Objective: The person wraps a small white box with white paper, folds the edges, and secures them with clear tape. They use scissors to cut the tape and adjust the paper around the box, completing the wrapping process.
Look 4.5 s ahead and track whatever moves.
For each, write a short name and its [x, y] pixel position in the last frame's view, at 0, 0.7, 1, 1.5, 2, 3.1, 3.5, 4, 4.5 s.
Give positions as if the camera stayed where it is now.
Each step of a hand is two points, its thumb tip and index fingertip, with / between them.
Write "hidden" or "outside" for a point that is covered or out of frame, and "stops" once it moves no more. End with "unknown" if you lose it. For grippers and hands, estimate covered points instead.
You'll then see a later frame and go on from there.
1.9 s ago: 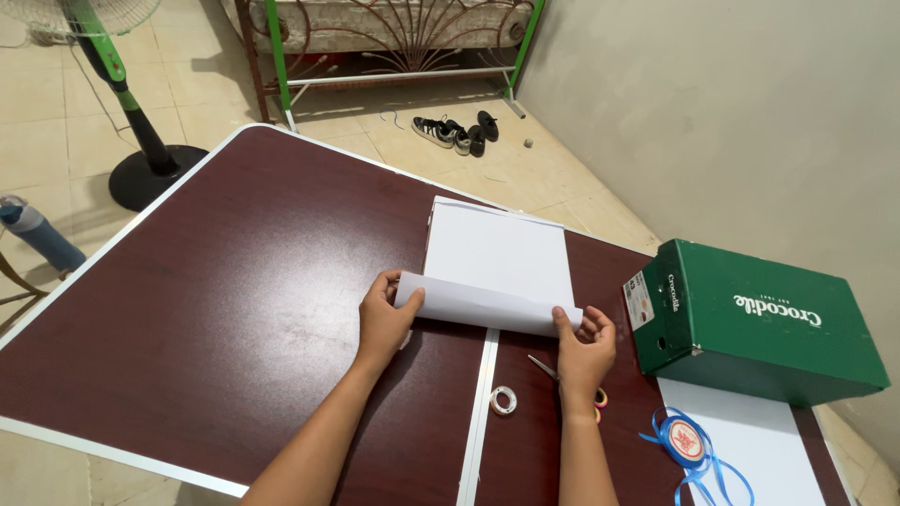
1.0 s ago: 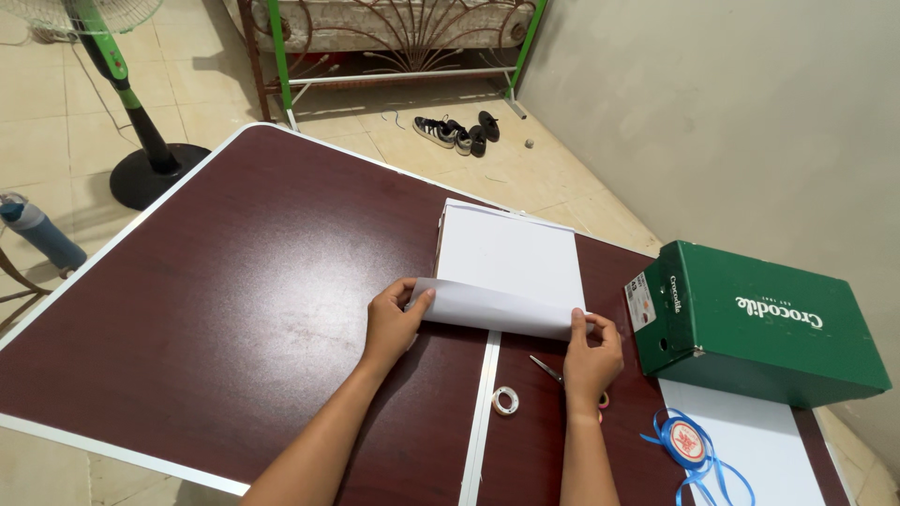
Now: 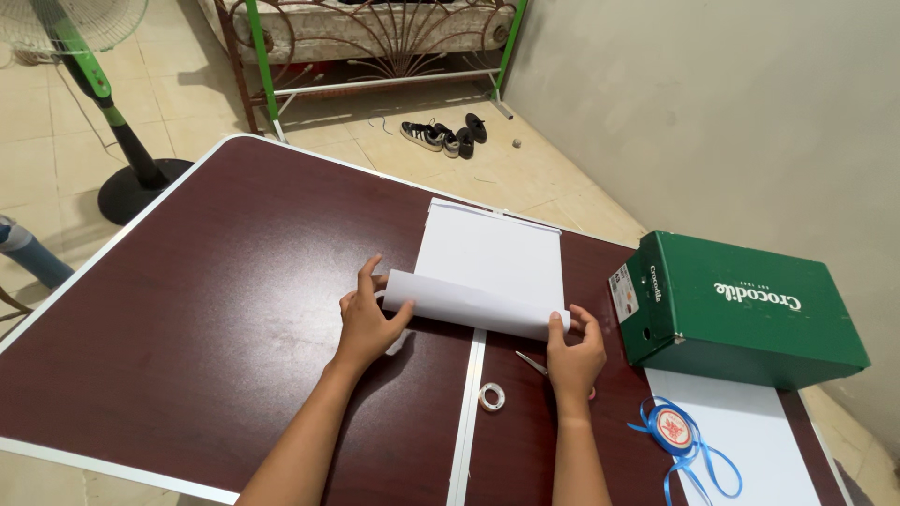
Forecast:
white wrapping paper sheet: [475, 305] [477, 348] [475, 350] [475, 350] [482, 355] [482, 351] [482, 341] [490, 331] [493, 320]
left hand: [409, 307]/[378, 257] [429, 341]/[411, 283] [420, 334]/[408, 280] [416, 335]/[406, 281] [438, 392]/[437, 327] [437, 346]/[427, 346] [434, 349]/[430, 346] [439, 320]/[437, 319] [447, 300]/[442, 301]
right hand: [556, 315]/[570, 309] [565, 316]/[561, 314] [533, 341]/[562, 309] [535, 346]/[562, 315] [557, 355]/[564, 337] [554, 389]/[551, 371] [555, 373]/[557, 372] [559, 358]/[562, 357] [562, 336]/[571, 329]

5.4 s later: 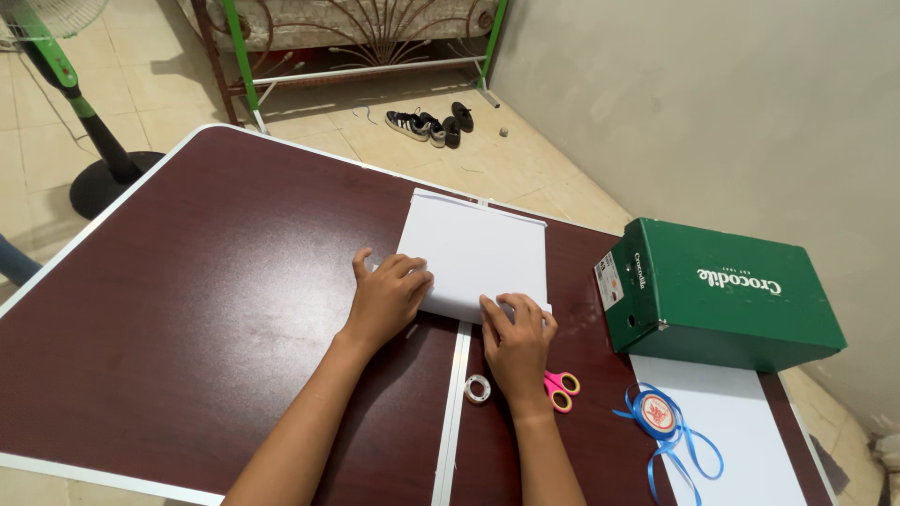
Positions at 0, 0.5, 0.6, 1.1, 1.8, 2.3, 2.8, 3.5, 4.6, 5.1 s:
white wrapping paper sheet: [461, 301] [460, 301] [460, 301] [453, 300] [449, 304] [438, 304] [458, 306] [465, 307] [449, 301] [454, 301]
left hand: [428, 284]/[429, 282] [426, 286]/[428, 280] [425, 285]/[428, 280] [425, 287]/[428, 282] [428, 294]/[432, 294] [430, 295]/[430, 292] [432, 294]/[430, 294] [433, 294]/[430, 293] [389, 282]/[391, 283] [403, 307]/[394, 282]
right hand: [483, 319]/[483, 301] [483, 315]/[487, 301] [483, 313]/[489, 302] [465, 316]/[467, 296] [464, 308]/[458, 296] [443, 300]/[442, 288] [493, 311]/[491, 302] [537, 318]/[536, 309] [500, 311]/[500, 303] [495, 331]/[507, 306]

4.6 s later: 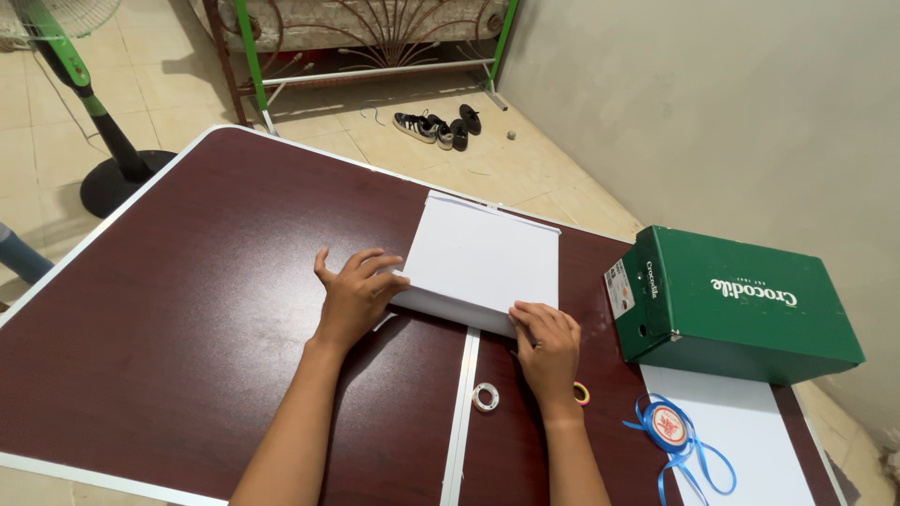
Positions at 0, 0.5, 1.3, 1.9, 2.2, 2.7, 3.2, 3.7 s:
white wrapping paper sheet: [461, 308] [466, 308] [469, 308] stops
left hand: [401, 288]/[404, 288] [415, 313]/[407, 288] [418, 311]/[413, 277] [416, 316]/[415, 275] [421, 323]/[413, 278] [416, 294]/[405, 281] [418, 297]/[419, 295] [422, 303]/[423, 300]
right hand: [512, 320]/[513, 311] [507, 340]/[519, 314] [513, 337]/[531, 307] [509, 341]/[537, 299] [509, 346]/[534, 311] [544, 328]/[550, 328] [543, 321]/[550, 318] [517, 330]/[519, 318]

